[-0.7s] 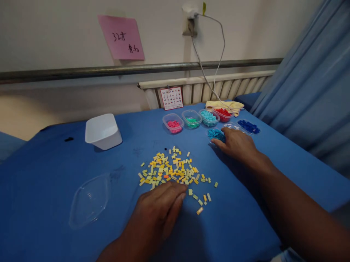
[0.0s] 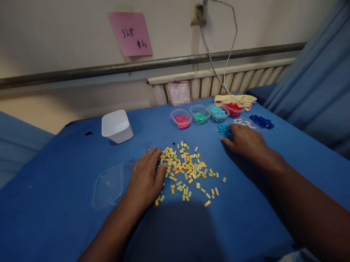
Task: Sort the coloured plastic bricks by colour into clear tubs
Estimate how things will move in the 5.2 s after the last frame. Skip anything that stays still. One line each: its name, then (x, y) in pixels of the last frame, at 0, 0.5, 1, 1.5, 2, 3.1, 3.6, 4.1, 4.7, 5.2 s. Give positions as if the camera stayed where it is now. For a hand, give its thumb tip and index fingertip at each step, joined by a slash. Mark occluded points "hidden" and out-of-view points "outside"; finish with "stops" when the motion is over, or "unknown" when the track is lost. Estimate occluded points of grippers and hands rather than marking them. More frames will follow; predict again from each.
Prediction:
small black brick: (174, 144) (174, 144) (174, 144) (174, 144) (174, 144) (174, 144) (174, 144) (174, 144) (172, 144) (156, 143)
left hand: (166, 164)/(162, 151) (169, 164)/(169, 153) (168, 163)/(166, 151) (168, 164)/(166, 151) (165, 163)/(165, 151) (189, 190)/(194, 187) (177, 182)/(173, 197) (172, 161)/(175, 160) (167, 146)/(172, 144) (85, 156)/(89, 154)
right hand: (222, 138)/(229, 132) (198, 155)/(196, 159) (202, 160)/(198, 159) (204, 160)/(198, 159) (204, 160)/(199, 160) (190, 187)/(193, 188) (198, 145)/(202, 154) (195, 147)/(200, 156) (197, 148)/(201, 157) (194, 152)/(201, 161)

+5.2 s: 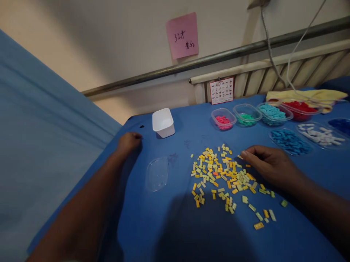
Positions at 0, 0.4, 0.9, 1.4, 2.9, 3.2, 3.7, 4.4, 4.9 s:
small black brick: (187, 137) (167, 134) (142, 130) stops
pile of yellow and pale green bricks: (223, 175) (223, 175) (215, 167) (237, 170) (229, 175) (228, 175) (218, 168) (223, 173) (220, 172)
left hand: (140, 141)/(142, 140) (144, 127)/(143, 129) (195, 169)/(190, 146) (233, 156)/(227, 143) (228, 174)/(224, 153) (226, 206)/(226, 170) (247, 230)/(246, 186) (226, 192)/(216, 163) (251, 211)/(232, 171)
right hand: (239, 154)/(245, 165) (240, 148)/(244, 160) (238, 149)/(233, 147) (251, 135)/(226, 145) (260, 133)/(230, 141) (250, 148)/(217, 154) (252, 133)/(222, 140) (249, 139)/(223, 146) (256, 140)/(230, 150)

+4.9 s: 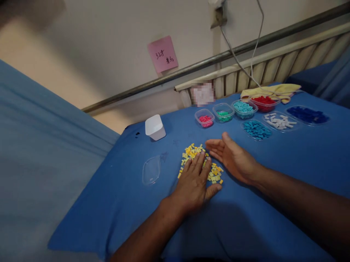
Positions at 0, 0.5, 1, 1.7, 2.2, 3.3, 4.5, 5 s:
clear plastic lid: (151, 170) (155, 168) (159, 166) (196, 152) (224, 139) stops
left hand: (224, 189)/(213, 161) (152, 160)/(153, 157) (153, 158)/(155, 156) (191, 142)/(190, 142) (193, 155)/(198, 149) (190, 163)/(195, 163) (182, 171)/(189, 170) (181, 170)/(185, 170)
right hand: (223, 133)/(206, 143) (223, 131)/(212, 144) (215, 141)/(211, 150) (212, 167)/(201, 169) (236, 151)/(234, 151) (219, 171)/(217, 175) (222, 171)/(219, 172) (221, 172)/(220, 173)

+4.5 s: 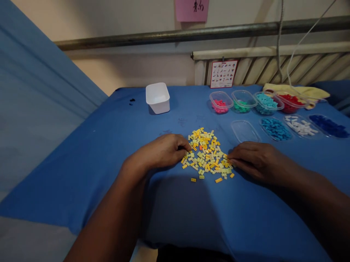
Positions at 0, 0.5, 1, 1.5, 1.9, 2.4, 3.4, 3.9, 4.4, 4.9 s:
pale yellow-green brick: hidden hidden hidden (198, 151) (227, 149) (246, 135) (251, 135) stops
left hand: (185, 153)/(193, 155) (186, 152)/(189, 154) (191, 157)/(192, 164) (200, 157)/(202, 156) (233, 152)/(228, 150) (210, 136)/(213, 131) (230, 156)/(225, 145) (186, 132)/(193, 127) (188, 141)/(195, 137) (192, 141)/(198, 142)
right hand: (233, 163)/(228, 162) (232, 164)/(228, 164) (233, 163)/(228, 162) (231, 162)/(224, 160) (226, 158)/(224, 153) (251, 135)/(247, 134) (230, 159)/(223, 156) (251, 138)/(247, 137) (245, 142)/(240, 144) (240, 148)/(235, 148)

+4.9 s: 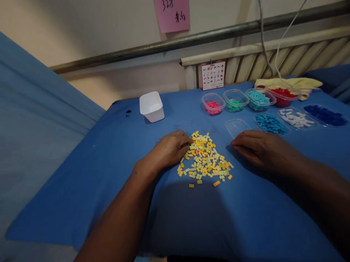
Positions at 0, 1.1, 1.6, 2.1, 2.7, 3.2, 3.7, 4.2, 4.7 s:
left hand: (188, 146)/(195, 146) (184, 148)/(191, 147) (186, 146)/(190, 141) (184, 146)/(189, 145) (185, 146)/(187, 148) (187, 143)/(191, 143) (231, 126)/(235, 126) (185, 137)/(191, 136) unknown
right hand: (236, 148)/(232, 149) (231, 154)/(227, 156) (226, 163)/(222, 168) (233, 162)/(226, 164) (233, 167)/(226, 168) (232, 171)/(225, 173) (233, 167)/(226, 168) (233, 163)/(225, 165) (232, 162)/(226, 164)

